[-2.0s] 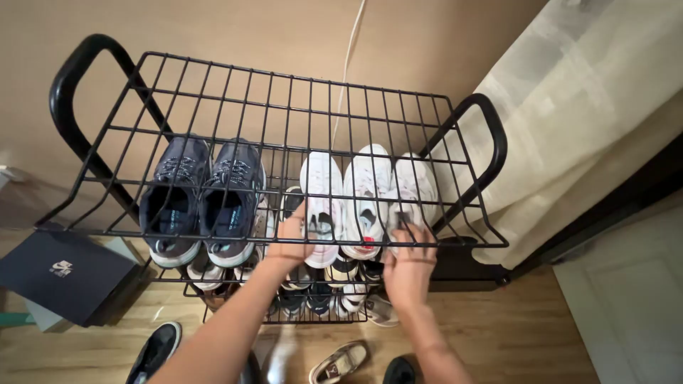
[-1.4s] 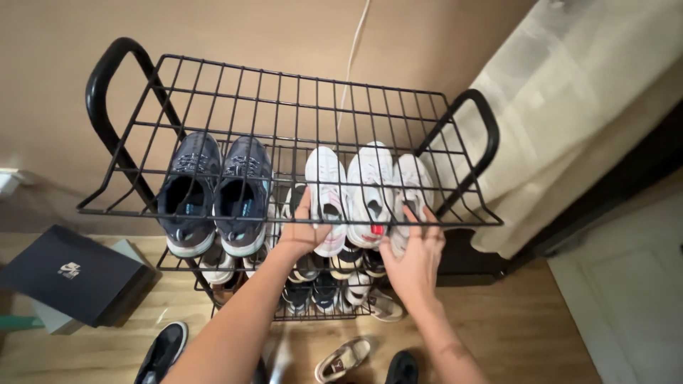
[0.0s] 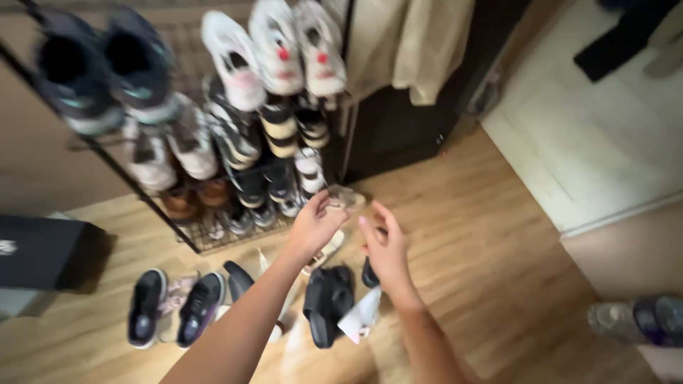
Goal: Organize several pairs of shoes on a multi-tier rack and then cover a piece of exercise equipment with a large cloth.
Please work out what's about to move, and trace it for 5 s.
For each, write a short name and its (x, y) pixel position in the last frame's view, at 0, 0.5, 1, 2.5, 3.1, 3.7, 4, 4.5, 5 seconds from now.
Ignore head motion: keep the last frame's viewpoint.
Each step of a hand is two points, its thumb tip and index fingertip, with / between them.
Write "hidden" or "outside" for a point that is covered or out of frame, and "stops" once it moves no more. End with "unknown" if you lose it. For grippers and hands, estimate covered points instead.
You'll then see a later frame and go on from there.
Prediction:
white sneaker with pink heel: (361, 315) (361, 315) (372, 305) (362, 238) (280, 184) (181, 131) (165, 76) (175, 41) (186, 43)
left hand: (346, 213)/(324, 191) (382, 292)/(366, 273) (371, 329)/(366, 301) (361, 262)/(339, 234) (270, 214)/(251, 179) (163, 162)/(153, 137) (165, 108)/(160, 96) (209, 72)/(168, 62) (193, 82)/(174, 77)
right hand: (362, 223)/(373, 206) (393, 294)/(397, 282) (374, 338)/(375, 325) (389, 268)/(399, 242) (302, 206)/(322, 192) (153, 158)/(159, 158) (134, 112)/(149, 69) (193, 78)/(193, 48) (184, 82)/(180, 60)

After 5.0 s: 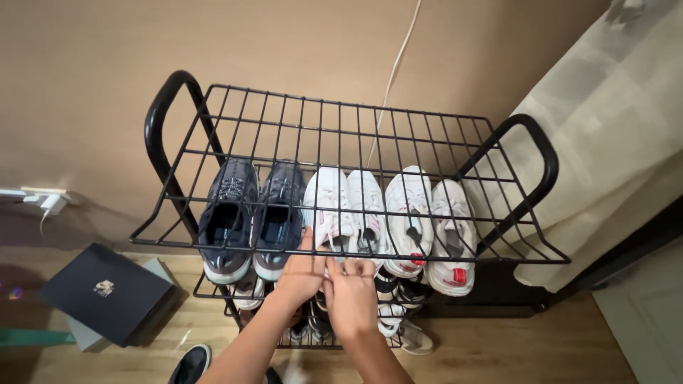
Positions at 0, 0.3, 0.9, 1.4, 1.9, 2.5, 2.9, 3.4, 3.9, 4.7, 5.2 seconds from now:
white sneaker with pink heel: (331, 215) (325, 217) (329, 226) (329, 232) (322, 226) (321, 226) (321, 226) (325, 227) (318, 236) stops
left hand: (324, 248)/(306, 229) (325, 251)/(310, 244) (285, 261)/(280, 228) (305, 275)/(290, 232) (322, 295)/(326, 262) (303, 252)/(297, 245) (313, 269)/(308, 250) (320, 269)/(317, 255) (305, 277)/(284, 246) outside outside
right hand: (327, 279)/(329, 258) (321, 285)/(330, 276) (317, 274)/(324, 254) (307, 285)/(317, 282) (328, 288)/(347, 264) (327, 291)/(331, 290) (322, 262)/(320, 257) (327, 268)/(328, 257) (323, 274)/(341, 260) outside outside

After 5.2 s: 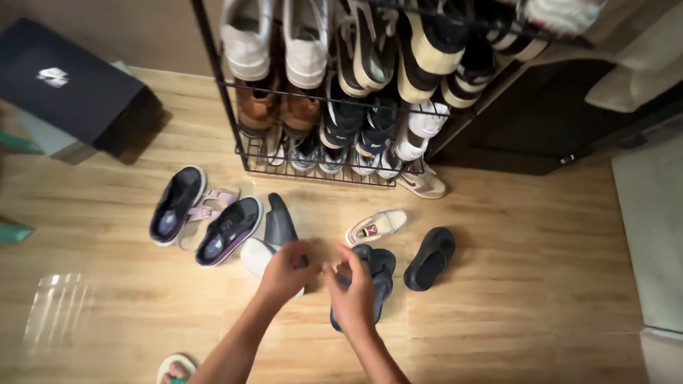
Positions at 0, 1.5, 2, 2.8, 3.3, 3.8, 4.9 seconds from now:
pink double-strap sandal: (261, 261) (280, 267) (283, 255) (269, 147) outside hidden outside
left hand: (320, 268)/(305, 245) (295, 255)/(253, 242) (286, 237)/(287, 235) (272, 122)/(290, 130) outside unknown
right hand: (325, 268)/(339, 247) (278, 271)/(291, 260) (282, 263)/(292, 245) (248, 195)/(298, 154) outside unknown

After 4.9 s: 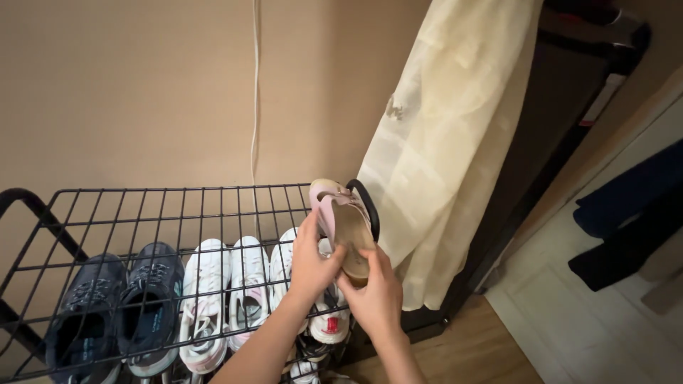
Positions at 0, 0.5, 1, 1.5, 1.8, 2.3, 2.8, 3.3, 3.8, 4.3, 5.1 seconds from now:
left hand: (343, 245)/(317, 207) (338, 246)/(324, 208) (338, 244)/(322, 209) (337, 246)/(316, 217) (240, 280)/(230, 244) outside outside outside outside outside outside
right hand: (340, 273)/(363, 251) (337, 274)/(362, 260) (337, 273)/(362, 261) (340, 269)/(368, 241) (228, 297)/(258, 261) outside outside outside outside outside outside

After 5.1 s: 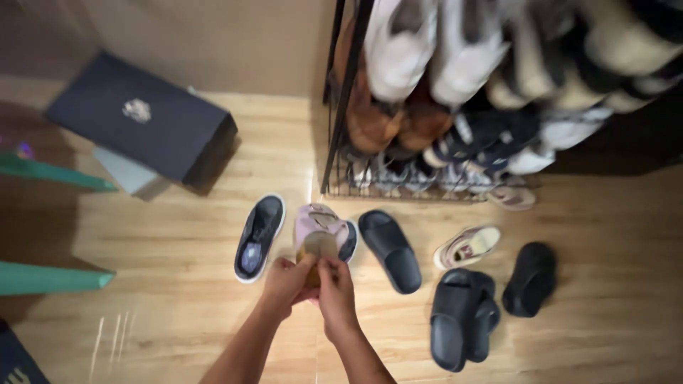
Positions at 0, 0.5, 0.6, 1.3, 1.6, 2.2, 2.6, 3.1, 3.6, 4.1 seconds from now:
left hand: (310, 255)/(300, 266) (388, 214)/(387, 236) (421, 198)/(405, 221) unknown
right hand: (324, 262)/(321, 260) (409, 227)/(403, 224) (442, 216)/(433, 213) unknown

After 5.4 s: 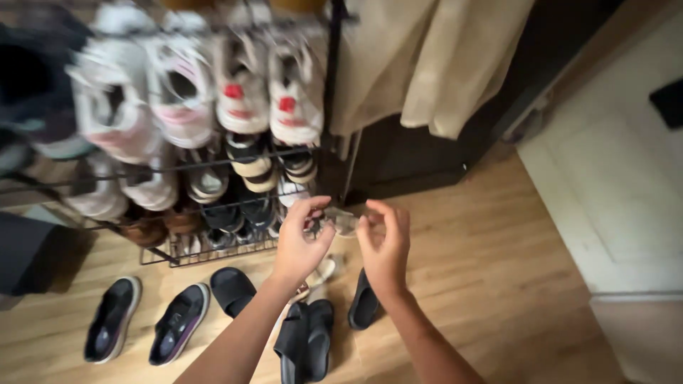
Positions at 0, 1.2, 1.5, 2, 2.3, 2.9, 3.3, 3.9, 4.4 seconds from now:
small cream and mauve sneaker: (317, 276) (303, 277) (305, 282) (313, 272) (337, 256) (391, 223) (443, 112) outside outside
left hand: (329, 225)/(326, 200) (293, 293)/(283, 276) (289, 302)/(285, 287) (298, 278)/(296, 273) (320, 262)/(317, 257) (379, 223)/(373, 217) (424, 85)/(402, 80) outside outside
right hand: (362, 221)/(368, 204) (294, 304)/(305, 290) (289, 303)/(298, 290) (303, 284)/(309, 279) (330, 271)/(338, 262) (396, 242)/(408, 226) (471, 131)/(497, 82) unknown

